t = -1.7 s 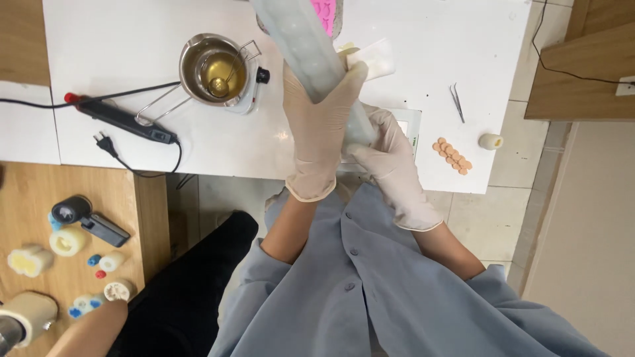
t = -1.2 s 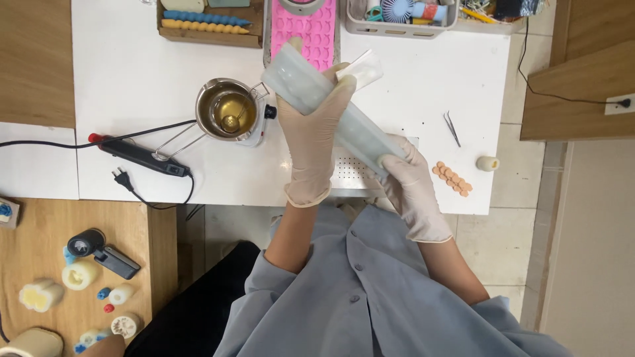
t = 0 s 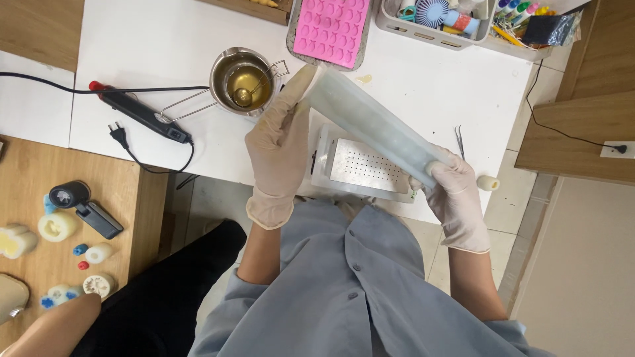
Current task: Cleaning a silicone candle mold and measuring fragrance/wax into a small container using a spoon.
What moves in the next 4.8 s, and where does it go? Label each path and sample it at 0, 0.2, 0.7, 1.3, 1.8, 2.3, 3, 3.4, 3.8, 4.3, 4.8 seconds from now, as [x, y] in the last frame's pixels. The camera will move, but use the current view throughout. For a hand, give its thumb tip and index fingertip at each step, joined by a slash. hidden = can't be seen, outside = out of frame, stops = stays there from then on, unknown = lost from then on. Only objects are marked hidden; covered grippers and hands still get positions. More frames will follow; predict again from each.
long translucent silicone candle mold: [375, 127] [373, 133] [328, 156] [294, 131] [291, 118] [275, 119] [264, 130] [267, 123] [269, 125] stops
small white sheet: [313, 82] [308, 97] hidden hidden hidden hidden hidden hidden hidden hidden hidden
metal measuring spoon: [242, 97] [242, 97] [242, 97] [242, 97] [242, 97] [242, 97] [242, 97] [242, 97] [240, 91] [236, 81] [245, 72]
left hand: [305, 109]/[303, 74] [306, 119]/[300, 86] [285, 144]/[286, 133] [280, 135]/[280, 130] [278, 134]/[272, 122] [280, 138]/[259, 115] [277, 130]/[259, 114] [279, 127]/[263, 107] [281, 127]/[265, 108] [286, 134]/[270, 114] [284, 131]/[268, 111]
right hand: [432, 165]/[418, 148] [430, 166]/[419, 153] [331, 196]/[340, 146] [279, 143]/[285, 115] [283, 125]/[291, 97] [264, 126]/[272, 104] [282, 116]/[281, 99] [273, 64]/[282, 52] [272, 57]/[279, 59] [243, 62]/[240, 55] [256, 53]/[251, 51]

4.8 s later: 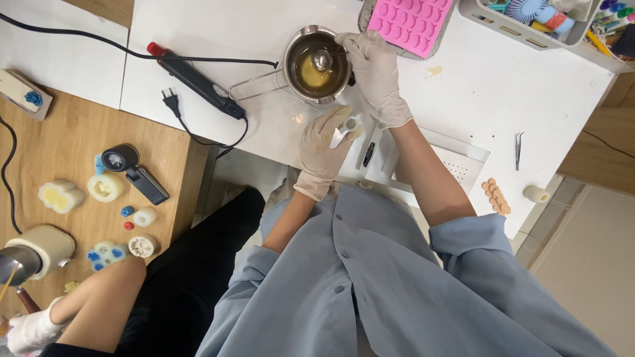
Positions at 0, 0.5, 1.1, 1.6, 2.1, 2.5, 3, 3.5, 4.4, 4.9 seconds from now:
long translucent silicone candle mold: [345, 128] [338, 118] [332, 110] [334, 111] [335, 110] [335, 111] [331, 115] [331, 115] [335, 112] [336, 113]
metal measuring spoon: [321, 60] [324, 63] [324, 60] [325, 65] [329, 68] [337, 86] [340, 103] [343, 102] [349, 97] [330, 60]
left hand: [357, 133]/[347, 111] [349, 124]/[333, 109] [337, 122]/[325, 106] [333, 125]/[325, 111] stops
right hand: [345, 45]/[337, 40] [363, 37]/[352, 41] [374, 35]/[362, 37] [375, 38]/[362, 40] [385, 41]/[372, 43] [403, 59]/[391, 64] [399, 89]/[388, 95] [397, 99]/[387, 95] [420, 86]/[406, 88] [377, 36]/[365, 37]

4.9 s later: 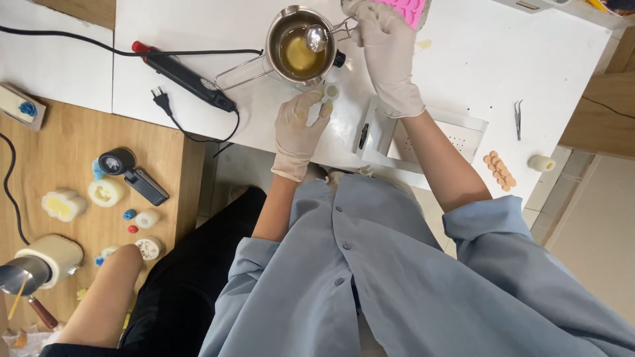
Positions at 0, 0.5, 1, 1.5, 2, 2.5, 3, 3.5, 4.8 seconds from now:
metal measuring spoon: [316, 39] [312, 40] [315, 48] [318, 44] [320, 48] [323, 53] [336, 79] [338, 81] [319, 41]
right hand: [363, 9]/[350, 12] [325, 28]/[320, 20] [333, 25]/[326, 23] [354, 12]/[345, 25] [355, 17]/[346, 25] [373, 19]/[361, 29] [393, 52]/[395, 78] [389, 70]/[380, 81] [375, 11]/[365, 23]

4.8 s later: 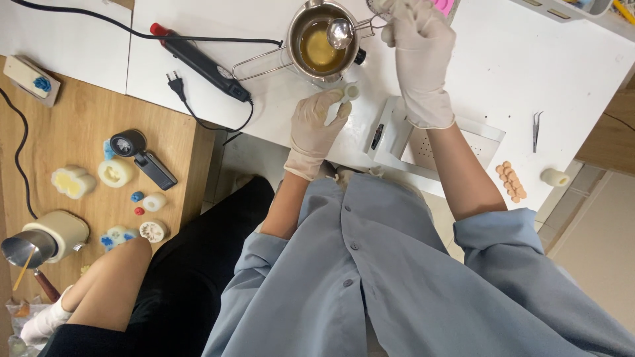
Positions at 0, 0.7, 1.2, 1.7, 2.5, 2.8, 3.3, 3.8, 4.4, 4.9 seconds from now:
metal measuring spoon: [339, 34] [324, 28] [323, 31] [323, 33] [334, 40] [337, 40] [346, 49] [356, 78] [360, 78] [360, 80]
right hand: [401, 6]/[389, 18] [353, 17]/[346, 13] [349, 17]/[343, 11] [350, 14]/[343, 11] [372, 9]/[359, 18] [378, 8]/[365, 13] [402, 14]/[387, 20] [412, 50]/[399, 61] [405, 72]/[400, 79] [392, 91]/[385, 89]

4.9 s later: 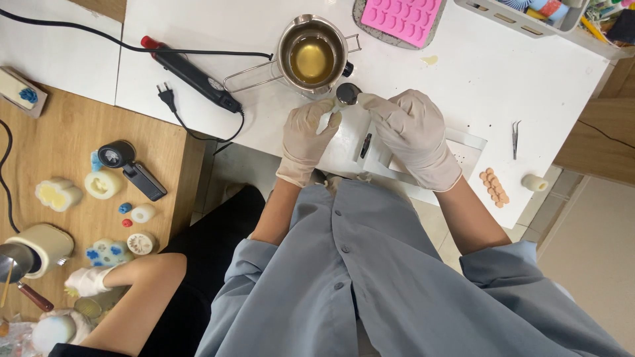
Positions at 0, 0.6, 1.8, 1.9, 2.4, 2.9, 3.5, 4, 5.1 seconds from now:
metal measuring spoon: [347, 94] [332, 59] [325, 52] [325, 52] [325, 53] [329, 56] [332, 62] [340, 92] [344, 98]
right hand: [378, 104]/[372, 102] [391, 36]/[378, 35] [361, 27]/[351, 24] [361, 27]/[353, 27] [364, 27]/[355, 27] [361, 32]/[354, 32] [388, 29]/[373, 37] [403, 68]/[393, 80] [384, 106]/[379, 107]

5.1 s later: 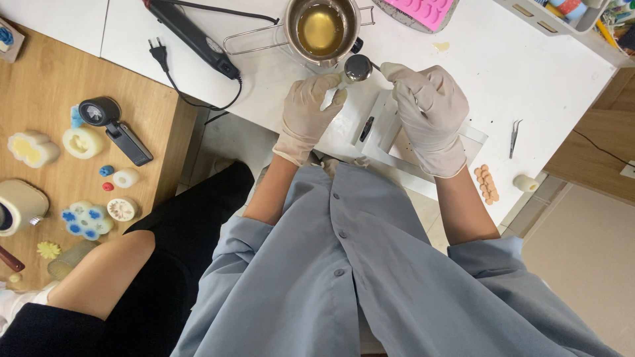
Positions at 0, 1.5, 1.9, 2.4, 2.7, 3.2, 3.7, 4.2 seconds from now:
long translucent silicone candle mold: [342, 81] [349, 81] [352, 82] [345, 87] [346, 87] [343, 88] [340, 91] [330, 89]
metal measuring spoon: [358, 67] [314, 24] stops
left hand: [343, 92]/[337, 81] [341, 95]/[335, 84] [345, 98]/[342, 83] [342, 100]/[336, 87] [341, 99]/[335, 89] [342, 99]/[334, 87] [342, 101]/[334, 87] [301, 110]/[289, 96]
right hand: [401, 79]/[397, 78] [449, 38]/[439, 28] [514, 87]/[500, 81] [457, 72]/[446, 63] [405, 67]/[395, 57] [354, 95]/[362, 66] [349, 98]/[350, 74] [348, 98]/[348, 80]

